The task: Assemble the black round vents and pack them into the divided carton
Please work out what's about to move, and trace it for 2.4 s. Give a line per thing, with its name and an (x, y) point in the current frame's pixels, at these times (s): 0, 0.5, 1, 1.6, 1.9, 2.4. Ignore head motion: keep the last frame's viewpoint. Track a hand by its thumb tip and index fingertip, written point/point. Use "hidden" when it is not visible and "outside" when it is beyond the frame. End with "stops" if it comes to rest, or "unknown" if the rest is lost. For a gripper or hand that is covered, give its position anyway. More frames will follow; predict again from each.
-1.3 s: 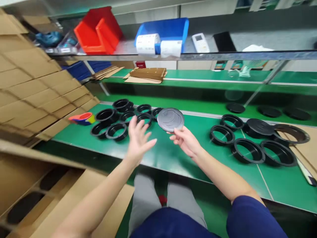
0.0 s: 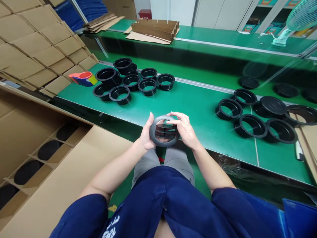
black round louvered vent cover: (164, 131) (162, 126) (179, 116) (182, 114) (193, 105) (181, 112)
black flanged vent ring: (165, 81) (165, 81) (165, 81) (175, 90) (180, 106) (179, 116)
left hand: (152, 113)/(171, 115) (156, 110)/(170, 115) (159, 84)/(157, 83) (177, 97)/(177, 90) (184, 119)/(188, 115) (159, 121)/(162, 116)
right hand: (178, 125)/(167, 124) (166, 141)/(163, 122) (172, 123)/(179, 106) (175, 120)/(185, 103) (183, 116)/(194, 97) (174, 123)/(179, 104)

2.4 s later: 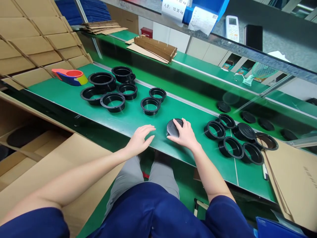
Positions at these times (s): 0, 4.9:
black round louvered vent cover: (175, 128) outside
black round louvered vent cover: (223, 106) (140, 153)
left hand: (155, 136)/(157, 131) (98, 168)/(137, 132)
right hand: (167, 138)/(174, 120) (146, 171)/(142, 171)

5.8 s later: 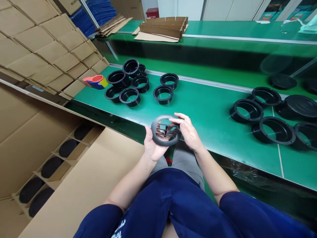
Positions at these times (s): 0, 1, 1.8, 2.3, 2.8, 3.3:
black round louvered vent cover: (165, 130) (176, 114) (178, 118) (186, 118) (186, 111) (177, 113)
black flanged vent ring: (163, 95) (163, 95) (163, 95) (163, 95) (175, 111) (177, 117)
left hand: (148, 122)/(165, 120) (166, 105)/(177, 106) (169, 109)/(177, 109) (171, 97)/(167, 94) (170, 113)/(169, 108) (158, 121)/(159, 117)
right hand: (180, 125)/(170, 121) (179, 121)/(181, 105) (191, 115)/(180, 110) (179, 126)/(188, 104) (180, 121)/(188, 100) (173, 119)/(178, 101)

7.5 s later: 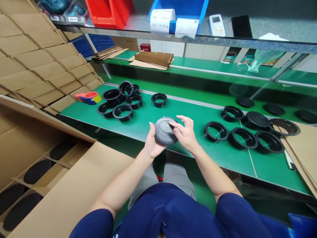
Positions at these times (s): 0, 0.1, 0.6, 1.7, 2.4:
black round louvered vent cover: (166, 131) (168, 132) (176, 130) (190, 121) (185, 123)
left hand: (151, 122)/(167, 120) (152, 123)/(168, 120) (159, 121)/(176, 123) (181, 114)/(190, 117) (172, 115)/(185, 119)
right hand: (176, 130)/(171, 124) (176, 130)/(170, 126) (188, 123)/(176, 126) (186, 125)/(184, 123) (202, 119)/(190, 118)

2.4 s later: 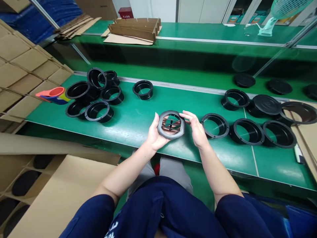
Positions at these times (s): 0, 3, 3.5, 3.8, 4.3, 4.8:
black round louvered vent cover: (171, 125) hidden hidden (186, 121) (166, 125) (153, 127)
black flanged vent ring: (143, 89) hidden hidden hidden (164, 125) (163, 126)

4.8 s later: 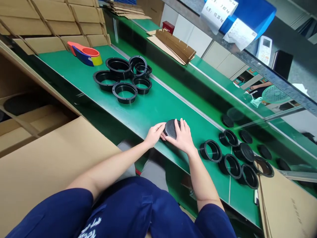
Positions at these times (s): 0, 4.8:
left hand: (166, 125)/(167, 124) (182, 127)/(183, 122)

